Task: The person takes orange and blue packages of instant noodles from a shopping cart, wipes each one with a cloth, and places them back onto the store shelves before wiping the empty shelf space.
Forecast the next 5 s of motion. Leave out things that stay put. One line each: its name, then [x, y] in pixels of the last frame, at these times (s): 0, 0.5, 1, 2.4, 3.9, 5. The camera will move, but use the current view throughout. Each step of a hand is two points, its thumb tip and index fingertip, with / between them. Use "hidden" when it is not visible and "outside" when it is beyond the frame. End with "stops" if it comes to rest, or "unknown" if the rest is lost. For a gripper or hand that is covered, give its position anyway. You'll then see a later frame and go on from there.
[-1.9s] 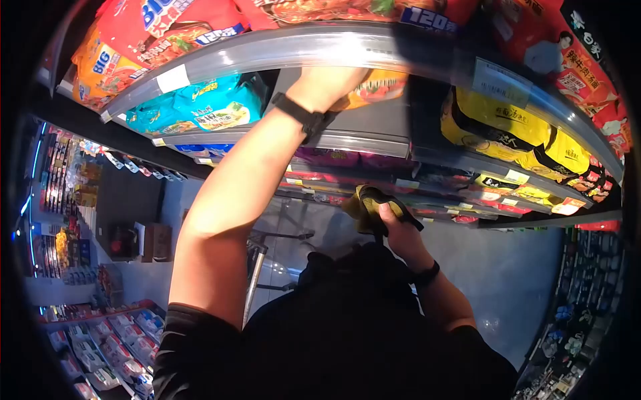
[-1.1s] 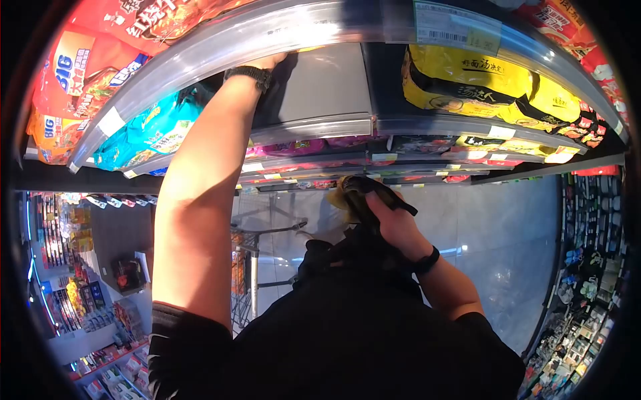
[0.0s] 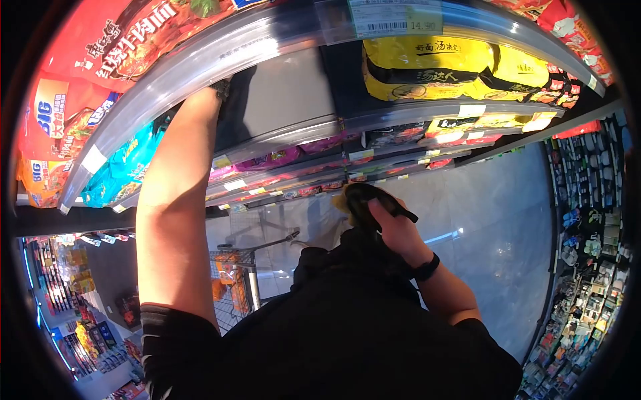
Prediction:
yellow-green cloth with black trim: [361, 202] [333, 215] [241, 229] [237, 267] [204, 269] [199, 334]
orange instant noodle pack: hidden hidden [186, 298] [208, 289] [157, 305] [157, 359]
left hand: [258, 56]/[251, 48] [231, 83]/[221, 70] [243, 294]/[236, 293] [219, 290]/[224, 296] [202, 284]/[203, 267] [181, 331]/[185, 320]
right hand: [368, 200]/[355, 192] [352, 200]/[334, 191] [238, 183]/[217, 210] [231, 262]/[238, 255] [221, 289]/[189, 262] [220, 354]/[196, 345]

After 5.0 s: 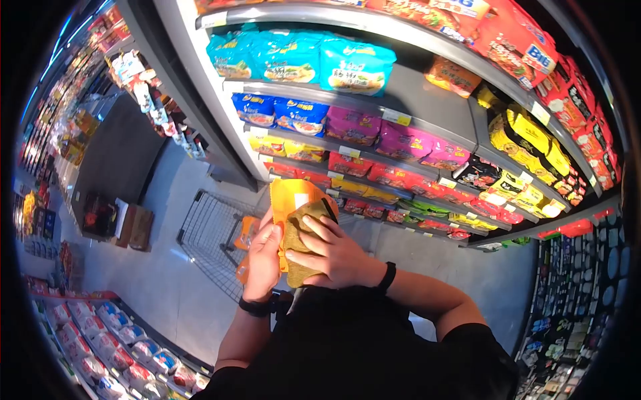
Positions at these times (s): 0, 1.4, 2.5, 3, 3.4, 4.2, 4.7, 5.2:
yellow-green cloth with black trim: [303, 240] [395, 219] [350, 209] [355, 212] [376, 216] [409, 218] [394, 220] [351, 217]
orange instant noodle pack: [297, 215] [350, 222] [321, 222] [326, 220] [342, 214] [357, 224] [345, 230] [327, 219]
left hand: [278, 226]/[292, 217] [320, 220]/[317, 216] [329, 221]/[323, 217] [333, 214]/[332, 208] [325, 218]/[324, 213] [316, 211]/[331, 208] [310, 215]/[314, 217] [321, 210]/[325, 219]
right hand: [307, 281]/[289, 253] [397, 214]/[394, 197] [351, 230]/[350, 189] [342, 247]/[347, 198] [379, 199]/[360, 182] [416, 199]/[384, 183] [398, 214]/[388, 198] [343, 244]/[360, 197]

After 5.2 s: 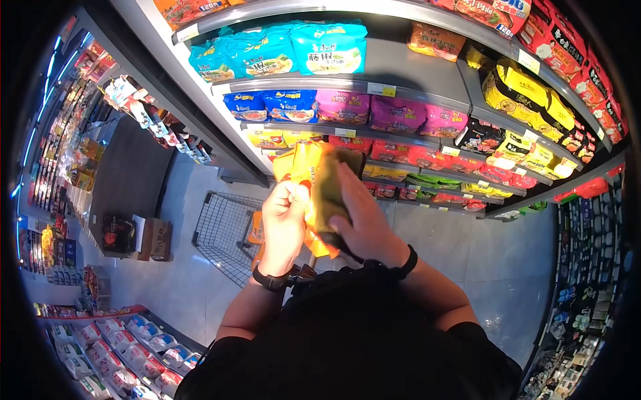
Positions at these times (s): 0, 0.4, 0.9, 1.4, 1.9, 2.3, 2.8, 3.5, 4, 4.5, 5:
yellow-green cloth with black trim: [333, 190] [326, 199] [350, 186] [374, 201] [358, 177] [338, 182] [372, 189] [372, 202] [355, 157] [353, 167] [429, 144]
orange instant noodle pack: [309, 195] [306, 196] [322, 212] [332, 200] [321, 182] [323, 195] [329, 200] [330, 191] [310, 171] [350, 209] [408, 141]
left hand: [302, 187]/[307, 195] [306, 193]/[317, 195] [302, 193]/[311, 198] [316, 214]/[313, 212] [303, 195]/[309, 188] [309, 199]/[317, 193] [308, 194]/[303, 192] [318, 188]/[320, 173] [301, 171]/[309, 163] [326, 189]/[331, 186] [366, 93]/[357, 81]
right hand: [330, 218]/[338, 168] [319, 233]/[324, 177] [349, 187]/[343, 168] [373, 177]/[352, 168] [353, 189]/[351, 168] [343, 181]/[337, 160] [382, 177]/[362, 173] [367, 175]/[337, 174] [354, 174]/[355, 134] [389, 170]/[339, 161] [409, 132]/[372, 129]

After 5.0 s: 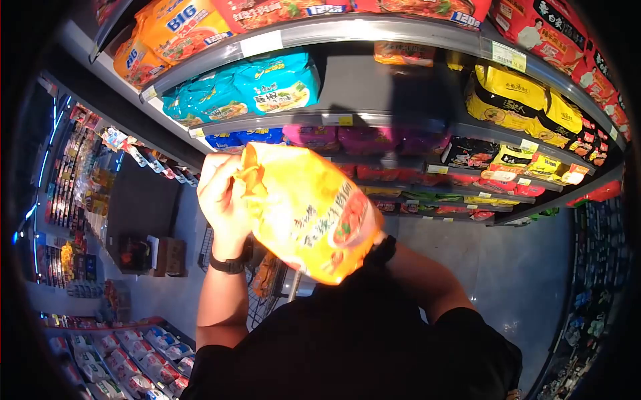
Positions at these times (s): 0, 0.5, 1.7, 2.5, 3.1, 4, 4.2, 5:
yellow-green cloth with black trim: [346, 205] [422, 171] [410, 111] [381, 74] [373, 74] [438, 128] [443, 139] [443, 150]
orange instant noodle pack: [309, 212] [395, 95] [375, 71] [345, 60] [342, 58] [361, 55] [348, 54] [348, 54]
left hand: [250, 172]/[245, 158] [354, 67]/[360, 57] [364, 96]/[346, 65] [365, 74]/[339, 52] [347, 63]/[324, 43] [355, 48]/[345, 44] [342, 53]/[332, 44] [281, 92]/[285, 75]
right hand: [339, 183]/[301, 183] [444, 147]/[407, 139] [405, 101]/[414, 80] [371, 68]/[381, 52] [363, 68]/[370, 51] [433, 126]/[438, 110] [440, 135]/[443, 119] [440, 150]/[441, 129]

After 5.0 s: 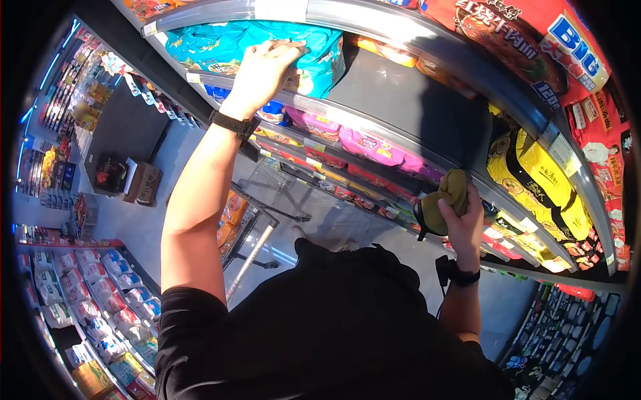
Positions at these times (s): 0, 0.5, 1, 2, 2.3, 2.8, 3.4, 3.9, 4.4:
yellow-green cloth with black trim: [444, 203] [443, 209] [332, 212] [311, 222] [340, 207] [298, 197] [249, 185] [280, 192] [261, 188]
left hand: [292, 68]/[303, 50] [301, 83]/[308, 47] [294, 208]/[298, 210] [274, 222]/[274, 205] [281, 195]/[280, 184] [296, 197]/[293, 189] [206, 180]/[208, 178] [220, 198]/[220, 199] [222, 204]/[221, 202]
right hand: [441, 203]/[453, 180] [476, 191]/[444, 180] [358, 176]/[314, 189] [354, 232]/[355, 222] [390, 189]/[386, 193] [311, 193]/[297, 191] [253, 191]/[249, 186] [281, 191]/[282, 197] [258, 188]/[264, 192]

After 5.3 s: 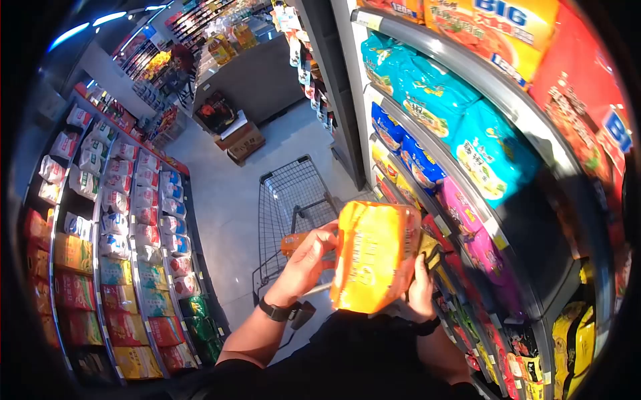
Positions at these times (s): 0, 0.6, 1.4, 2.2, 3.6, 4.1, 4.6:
yellow-green cloth with black trim: [428, 250] [403, 311] [284, 306] [342, 297] [392, 329] stops
orange instant noodle pack: [375, 256] [355, 290] [306, 274] [296, 277] [332, 302] [343, 307] [344, 303]
left hand: [323, 244]/[338, 237] [315, 272]/[357, 268] [282, 263]/[317, 265] [263, 255]/[300, 259] [302, 275]/[336, 275] [296, 342]/[322, 264] [311, 340]/[316, 264]
right hand: [420, 255]/[406, 249] [388, 333]/[392, 303] [271, 331]/[265, 306] [374, 307]/[359, 277] [385, 336]/[367, 301] [390, 340]/[395, 314] [377, 332]/[402, 314]

